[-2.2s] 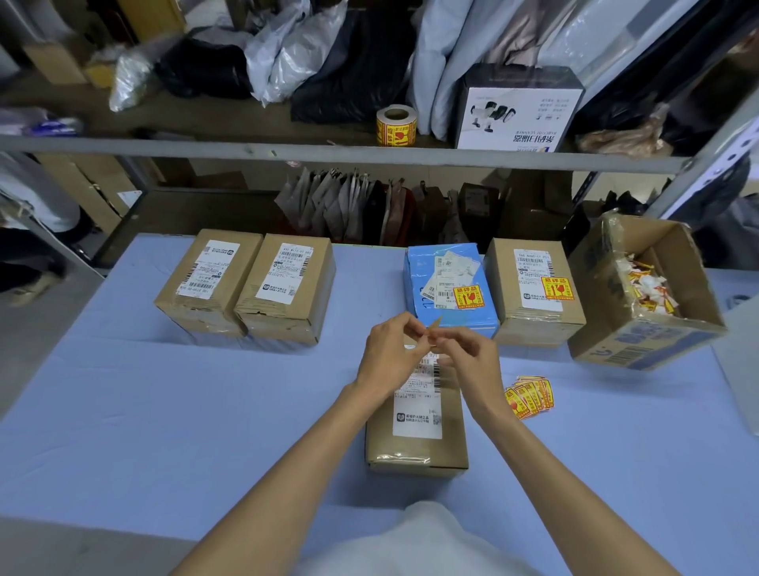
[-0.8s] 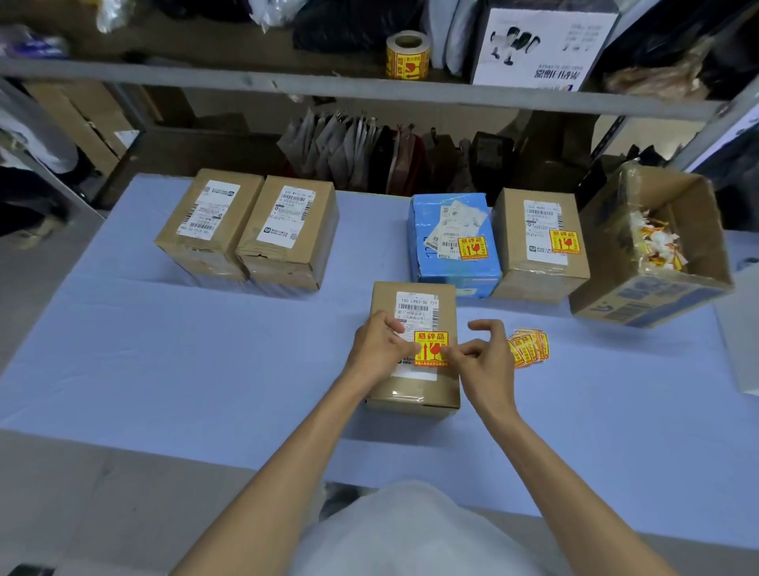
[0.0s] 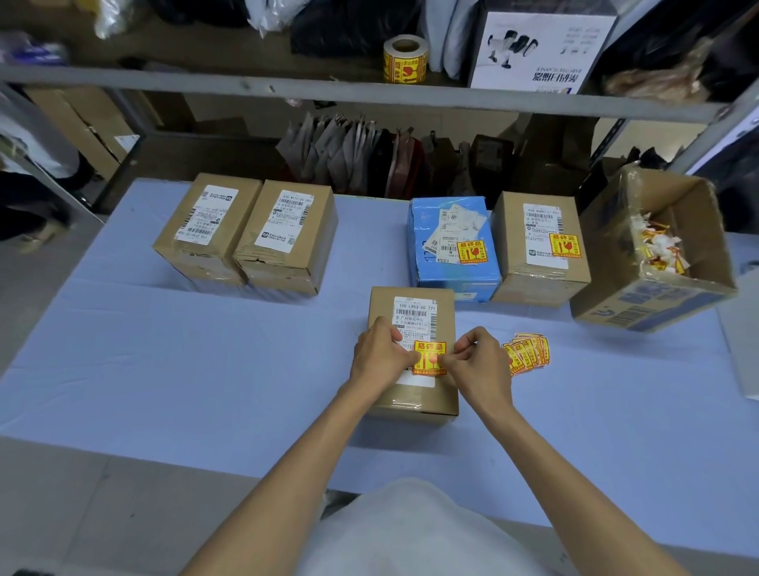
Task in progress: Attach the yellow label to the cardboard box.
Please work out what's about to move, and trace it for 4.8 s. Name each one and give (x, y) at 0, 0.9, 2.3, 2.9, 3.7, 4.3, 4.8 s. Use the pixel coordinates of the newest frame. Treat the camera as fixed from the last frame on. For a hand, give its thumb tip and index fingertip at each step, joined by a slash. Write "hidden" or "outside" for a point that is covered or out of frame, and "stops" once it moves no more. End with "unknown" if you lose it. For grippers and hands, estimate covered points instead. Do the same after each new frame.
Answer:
white label backing paper: hidden (389, 341) (428, 287) (442, 268) (564, 267) hidden hidden
left hand: (418, 355)/(397, 337) (409, 349)/(407, 341) (427, 280)/(433, 282) (446, 278)/(442, 273) (561, 264)/(564, 254) (653, 220)/(649, 210) (472, 284)/(471, 269)
right hand: (441, 356)/(458, 351) (448, 352)/(445, 342) (428, 290)/(430, 290) (447, 267)/(450, 263) (574, 255)/(569, 256) (729, 222)/(713, 202) (479, 299)/(487, 305)

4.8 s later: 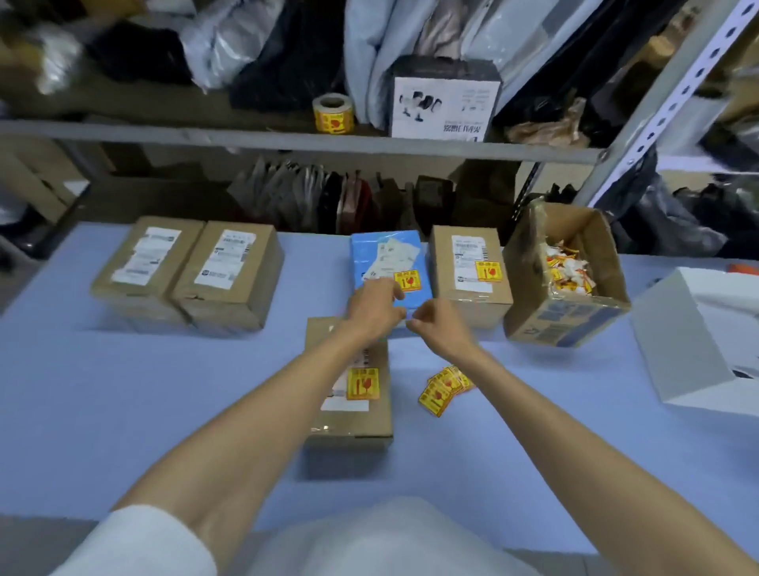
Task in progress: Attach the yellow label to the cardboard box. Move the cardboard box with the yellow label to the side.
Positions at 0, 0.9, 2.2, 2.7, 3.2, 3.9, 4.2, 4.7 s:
cardboard box with shipping label: (349, 385) (311, 338) (311, 273) stops
cardboard box with shipping label: (228, 273) (228, 273) (226, 267) (222, 301) (207, 382) (343, 384) (346, 381) (359, 375)
yellow fragile label: (363, 382) (326, 336) (326, 273) stops
left hand: (400, 309)/(401, 296) (287, 349)/(270, 325) (210, 260)/(201, 245) (198, 298)/(177, 291) (191, 391)/(171, 362) (317, 395)/(306, 354) (322, 388)/(311, 349) (333, 380)/(323, 341)
right hand: (408, 324)/(416, 328) (320, 362)/(341, 330) (270, 275)/(279, 256) (202, 307)/(253, 287) (189, 412)/(239, 354) (350, 393)/(380, 358) (357, 388)/(379, 355) (369, 381)/(389, 347)

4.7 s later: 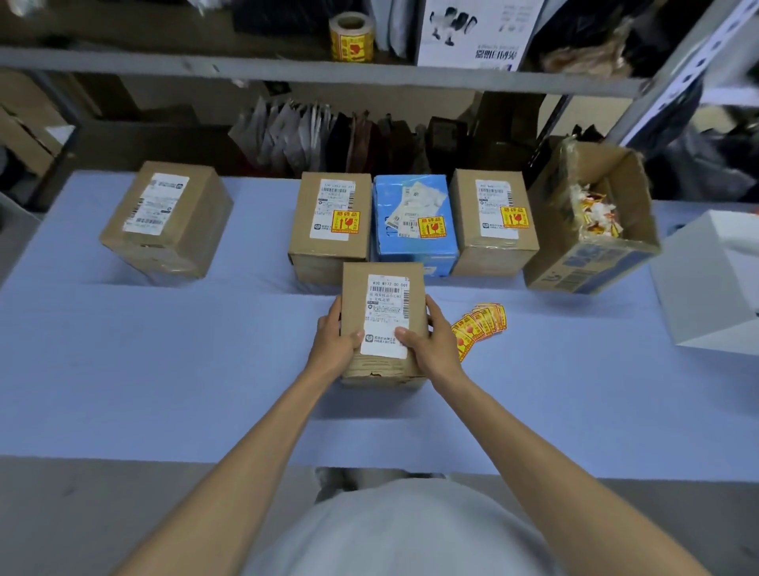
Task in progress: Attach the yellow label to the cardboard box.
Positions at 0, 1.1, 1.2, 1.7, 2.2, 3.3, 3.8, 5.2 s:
yellow fragile label: hidden (456, 341) (460, 327) (414, 279) (415, 264) (395, 269) stops
left hand: (361, 329)/(347, 290) (362, 322)/(345, 287) (361, 323)/(342, 281) (401, 272)/(395, 272) (392, 262)/(394, 267) stops
right hand: (397, 328)/(416, 296) (455, 344)/(465, 333) (461, 326)/(470, 321) (414, 275)/(424, 267) (416, 259)/(424, 251) (392, 267)/(394, 266) (396, 266)/(395, 268) (399, 264)/(398, 262)

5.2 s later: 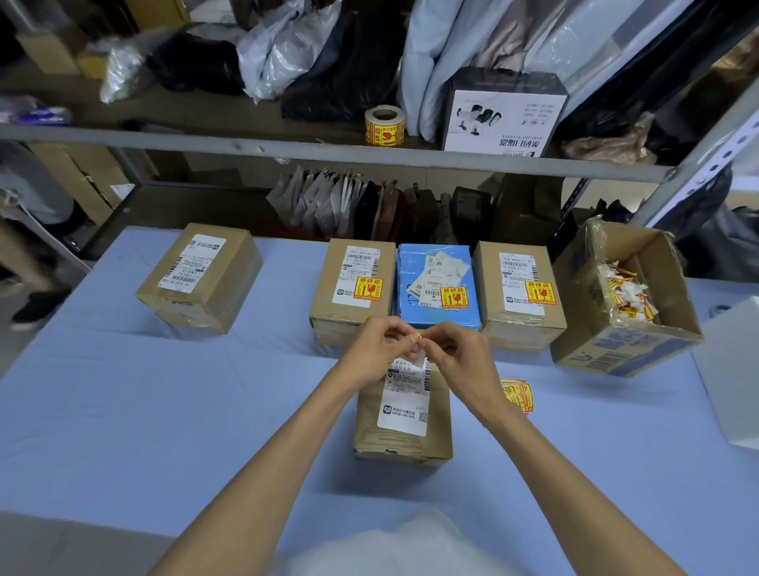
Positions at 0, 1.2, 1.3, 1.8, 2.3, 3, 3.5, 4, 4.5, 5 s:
yellow fragile label: (419, 347) (423, 336) (423, 336) (416, 336) (414, 335) (423, 326) (435, 333) (428, 338) (430, 340) (428, 380)
white label backing paper: hidden (421, 327) (420, 327) (402, 318) (396, 327) (406, 335) (414, 341) (401, 337) (384, 341) (384, 370)
left hand: (416, 338)/(417, 340) (418, 317)/(416, 330) (428, 316)/(419, 331) (418, 309)/(417, 318) (395, 308)/(419, 316) (376, 328)/(386, 310) (447, 339)/(430, 331) (422, 330)/(420, 329) (408, 328)/(405, 331) (411, 357)/(415, 366)
right hand: (420, 340)/(419, 337) (432, 324)/(430, 335) (428, 322)/(428, 335) (433, 325)/(431, 335) (434, 329)/(432, 337) (445, 325)/(440, 330) (446, 331)/(445, 338) (456, 337)/(440, 329) (442, 342)/(445, 339) (444, 375)/(447, 377)

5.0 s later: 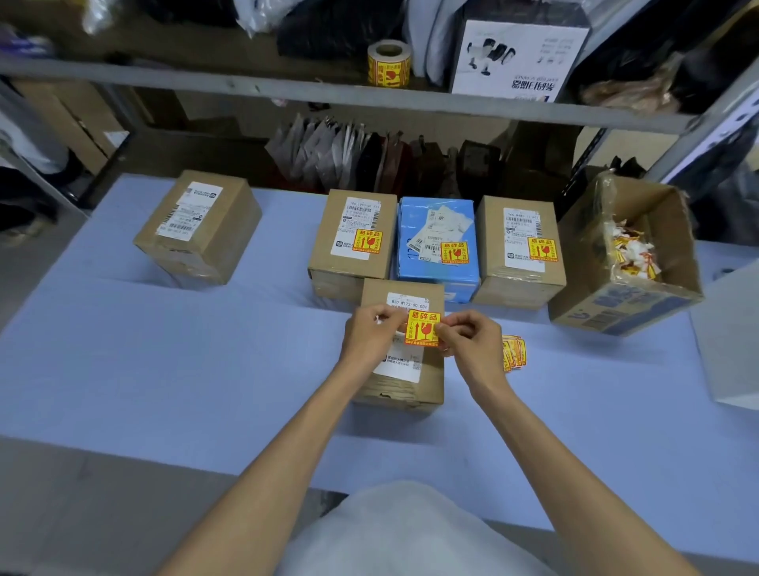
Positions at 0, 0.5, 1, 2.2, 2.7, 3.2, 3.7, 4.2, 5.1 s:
white label backing paper: (379, 319) (384, 330) (386, 336) (389, 333) (394, 322) (399, 310) (404, 297) (441, 248) (476, 237)
left hand: (407, 307)/(410, 317) (405, 329)/(406, 321) (404, 337)/(405, 330) (408, 338)/(409, 332) (410, 348)/(412, 326) (388, 330)/(403, 320) (410, 295)/(433, 298) (433, 250)/(437, 249) (474, 237)/(474, 234)
right hand: (439, 326)/(442, 328) (437, 334)/(442, 332) (437, 341)/(439, 338) (438, 319)/(449, 335) (423, 343)/(444, 340) (443, 323)/(451, 334) (413, 302)/(405, 291) (439, 249)/(448, 256) (478, 234)/(476, 234)

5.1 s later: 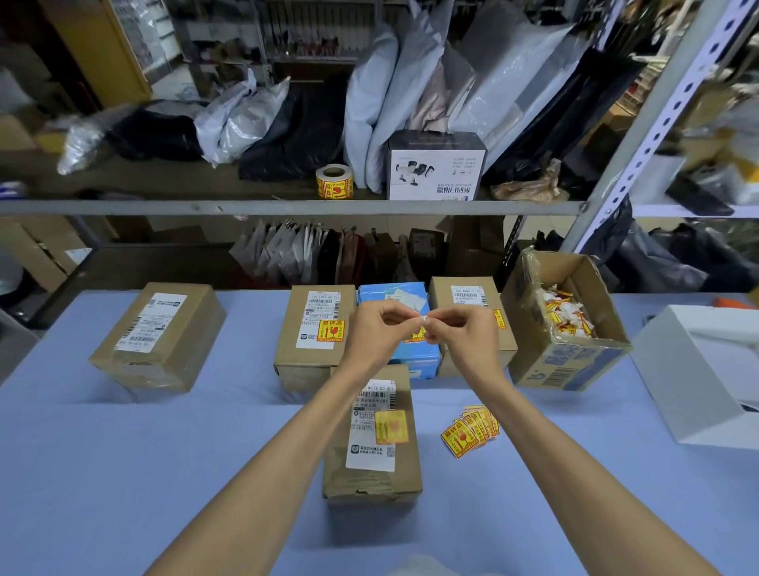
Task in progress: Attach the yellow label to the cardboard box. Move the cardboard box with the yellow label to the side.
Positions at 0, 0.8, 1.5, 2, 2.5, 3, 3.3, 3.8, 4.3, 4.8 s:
cardboard box with shipping label: (372, 433) (372, 433) (372, 433) (372, 433) (370, 429) (291, 467) (214, 465) (216, 373) (239, 334) (227, 328)
yellow fragile label: (391, 426) (391, 426) (391, 426) (391, 426) (390, 426) (308, 464) (226, 460) (226, 358) (249, 326) (241, 317)
white label backing paper: (425, 319) (503, 324) hidden hidden hidden hidden hidden hidden hidden hidden
left hand: (423, 320)/(422, 317) (500, 325)/(501, 321) (568, 305)/(567, 287) (496, 317)/(488, 297) (365, 435)/(332, 415) (267, 489)/(248, 449) (178, 495)/(171, 448) (186, 384)/(185, 359) (212, 347)/(206, 322) (150, 321)/(155, 304)
right hand: (426, 317)/(425, 317) (500, 325)/(500, 323) (607, 292)/(594, 291) (523, 300)/(515, 306) (397, 432)/(404, 412) (296, 498)/(320, 442) (211, 489)/(238, 451) (225, 386)/(227, 371) (249, 347)/(267, 329) (197, 330)/(210, 313)

